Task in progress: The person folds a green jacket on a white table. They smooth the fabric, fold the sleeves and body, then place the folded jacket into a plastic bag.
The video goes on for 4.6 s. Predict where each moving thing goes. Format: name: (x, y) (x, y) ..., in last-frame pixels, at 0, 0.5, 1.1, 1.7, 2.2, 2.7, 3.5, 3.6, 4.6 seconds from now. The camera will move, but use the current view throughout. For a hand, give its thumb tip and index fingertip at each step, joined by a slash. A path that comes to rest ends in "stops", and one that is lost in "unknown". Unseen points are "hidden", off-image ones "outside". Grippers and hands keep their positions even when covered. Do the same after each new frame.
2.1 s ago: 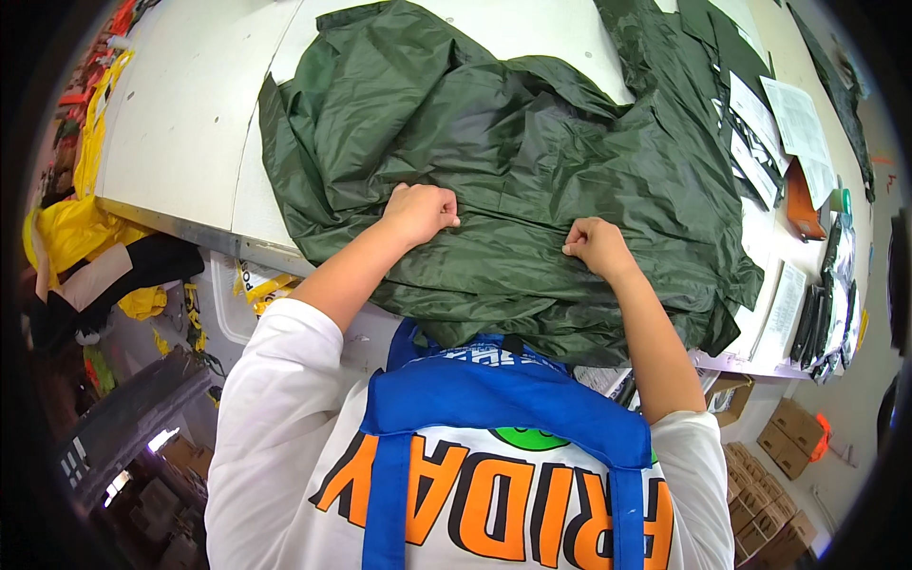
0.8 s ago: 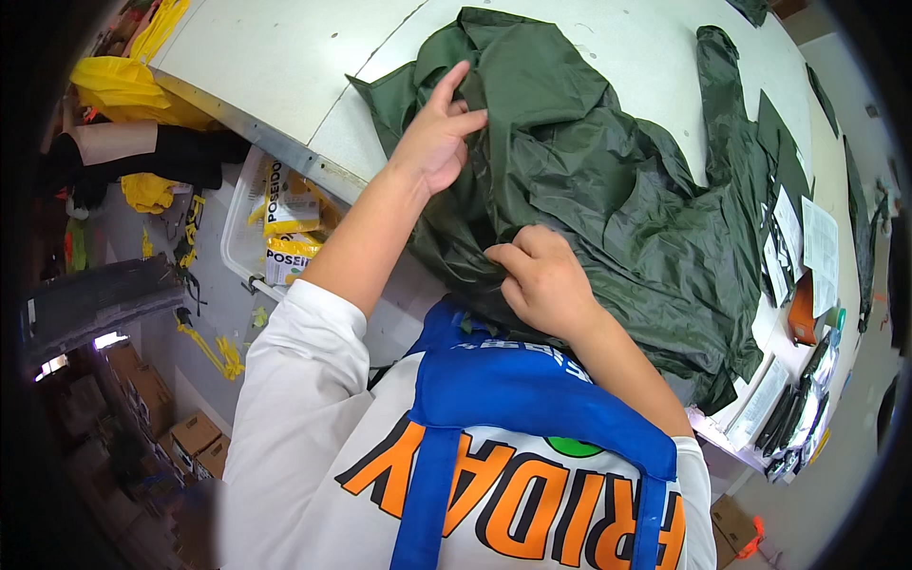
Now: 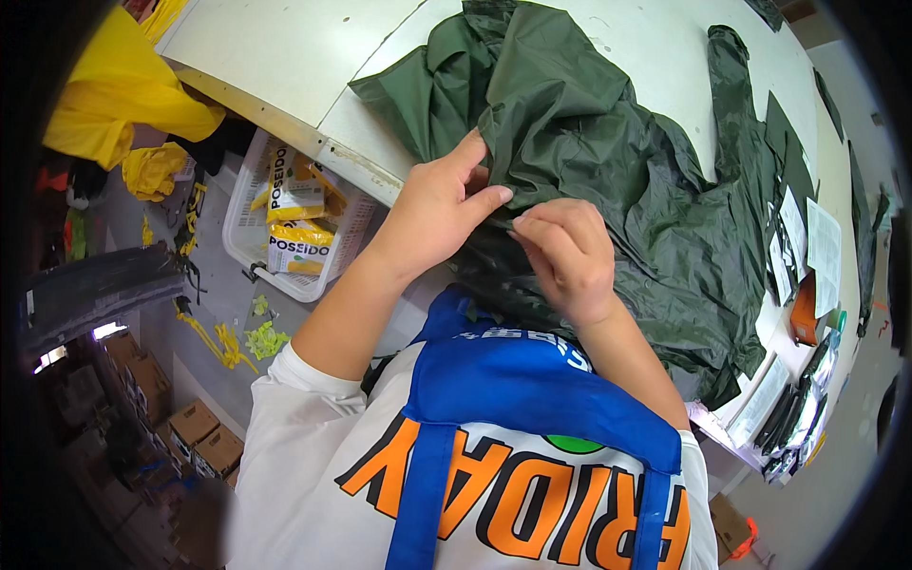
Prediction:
dark green jacket: (591, 214) (596, 214) (579, 211) (613, 204) (583, 179) (560, 146) (569, 131) (566, 138) (529, 172)
left hand: (504, 197)/(504, 142) (515, 225)/(511, 149) (447, 193)/(448, 178) (594, 264)/(617, 226) (428, 81)/(390, 72) (456, 29)/outside (444, 34)/(434, 11) (431, 46)/(418, 27) (295, 187)/(321, 153)
right hand: (525, 237)/(525, 225) (538, 234)/(551, 227) (697, 347)/(718, 368) (754, 327)/(770, 331) (523, 176)/(531, 102) (661, 175)/(655, 170) (700, 88)/(687, 70) (711, 94)/(700, 76) (813, 219)/(805, 202)

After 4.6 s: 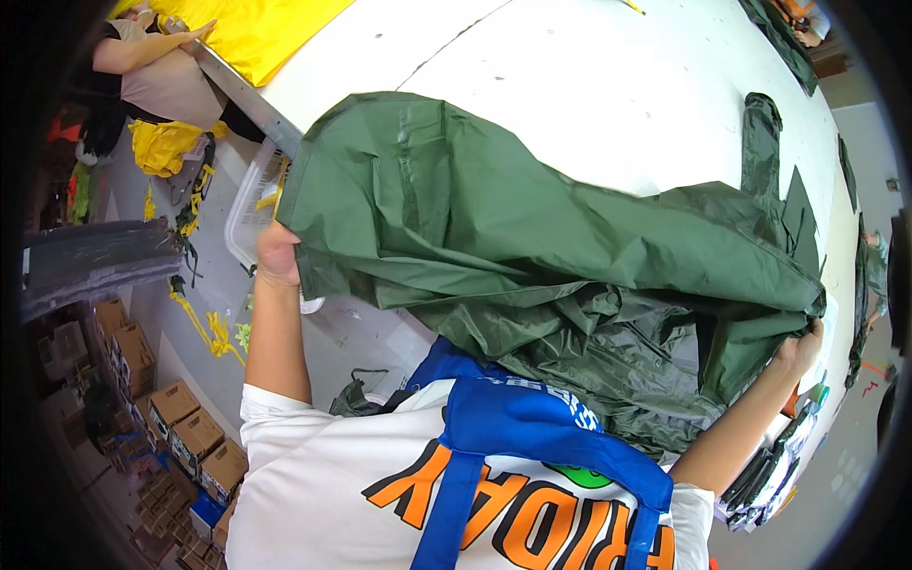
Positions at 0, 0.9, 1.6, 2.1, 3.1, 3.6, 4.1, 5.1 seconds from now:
dark green jacket: (549, 256) (630, 304) (661, 342) (615, 271) (741, 220) (731, 212) (804, 321) (675, 219)
left hand: (306, 235)/(335, 197) (350, 152)/(365, 103) outside (492, 60)/(495, 73) unknown
right hand: (813, 315)/(809, 297) (844, 176)/(833, 148) (750, 456)/(746, 444) (686, 418)/(674, 405) unknown

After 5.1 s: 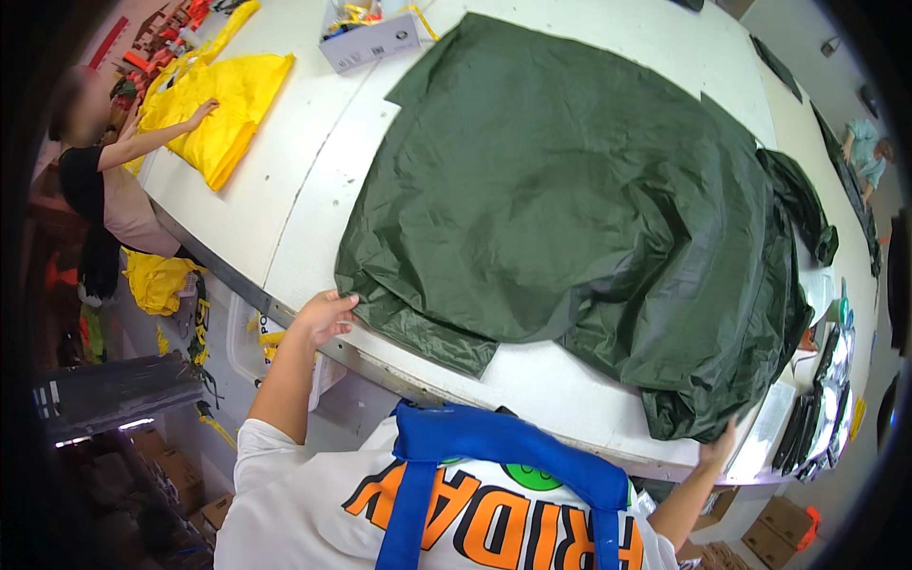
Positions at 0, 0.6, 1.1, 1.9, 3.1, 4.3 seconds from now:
dark green jacket: (570, 221) (548, 222) (566, 251) (610, 302) (635, 284) (615, 295)
white printed paper sheet: (824, 312) (824, 312) (824, 312) (824, 312) (824, 312) (824, 257)
left hand: (356, 292)/(356, 294) (185, 205)/(195, 195) (403, 299)/(408, 264) (571, 435)/(608, 389) (629, 462)/(644, 437) (517, 380)/(515, 348)
right hand: (735, 413)/(727, 399) (807, 433)/(799, 435) (756, 473)/(751, 461) (709, 521)/(713, 518) (614, 457)/(615, 425) (821, 306)/(820, 298)

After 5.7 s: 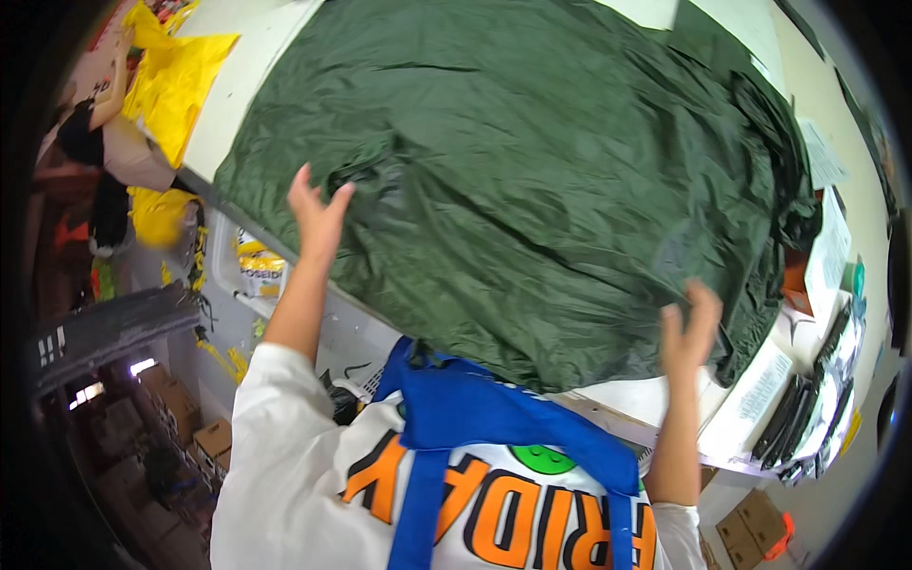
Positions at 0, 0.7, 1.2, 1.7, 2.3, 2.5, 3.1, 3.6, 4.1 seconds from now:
dark green jacket: (520, 185) (447, 173) (425, 205) (479, 176) (497, 190) (510, 200) (495, 211) (478, 195) (456, 192)
left hand: (346, 185)/(307, 166) (318, 276)/(312, 207) (367, 293)/(388, 263) (316, 197)/(318, 186) (301, 168)/(300, 166) (298, 208)/(304, 200) (298, 187)/(306, 171) (272, 201)/(239, 202) (249, 224)/(244, 227)
right hand: (669, 311)/(691, 282) (460, 272)/(464, 242) (424, 288)/(440, 277) (558, 333)/(604, 311) (587, 355)/(611, 329) (718, 370)/(742, 351) (669, 325)/(699, 308) (566, 404)/(591, 377) (569, 411)/(566, 390)

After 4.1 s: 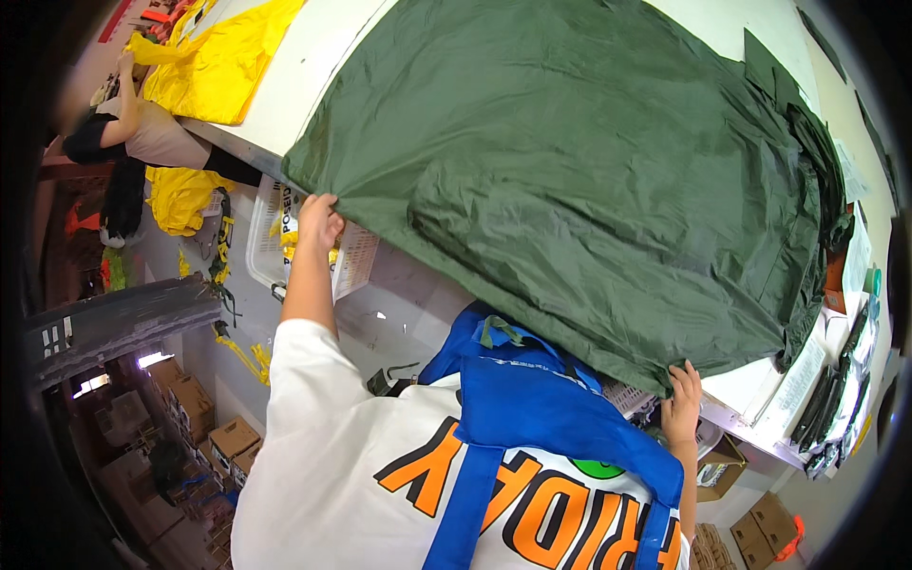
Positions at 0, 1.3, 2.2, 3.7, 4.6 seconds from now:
dark green jacket: (570, 185) (642, 191) (689, 222) (641, 227) (562, 187)
left hand: (334, 196)/(326, 199) (530, 166)/(543, 134) (800, 189)/(790, 183) (742, 190)/(749, 170) (488, 79)/(480, 71)
right hand: (671, 397)/(671, 376) (788, 343)/(780, 355) (871, 201)/(850, 185) (746, 226)/(758, 201) (748, 177)/(751, 175)

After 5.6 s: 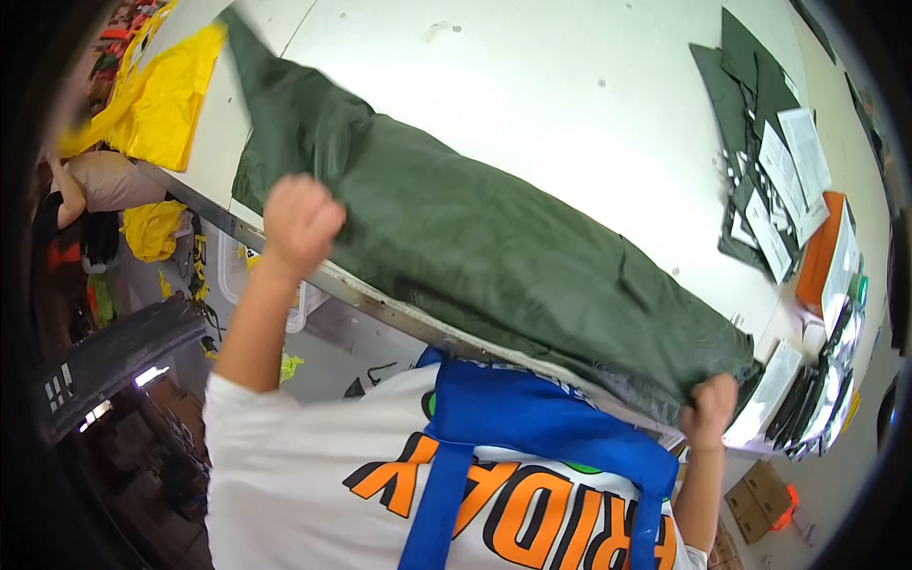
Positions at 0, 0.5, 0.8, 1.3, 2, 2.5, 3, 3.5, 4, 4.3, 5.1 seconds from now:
dark green jacket: (484, 249) (542, 291) (560, 300) (541, 280) (476, 242) (663, 360) (675, 312) (624, 307) (597, 297) (589, 302) (558, 285)
left hand: (331, 215)/(331, 214) (452, 286)/(463, 237) (444, 281)/(457, 234) (456, 284)/(467, 237) (294, 214)/(295, 207) (815, 488)/(827, 447) (629, 386)/(674, 385) (480, 315)/(470, 235) (439, 276)/(424, 201) (416, 264)/(406, 192) (411, 244)/(425, 201)
right hand: (702, 391)/(705, 386) (705, 375)/(715, 360) (742, 360)/(751, 346) (681, 358)/(717, 318) (517, 353)/(561, 305) (501, 328)/(527, 302) (531, 313)/(530, 289) (509, 415)/(512, 378) (721, 367)/(709, 369) (718, 380)/(712, 371) (729, 384)/(747, 397)

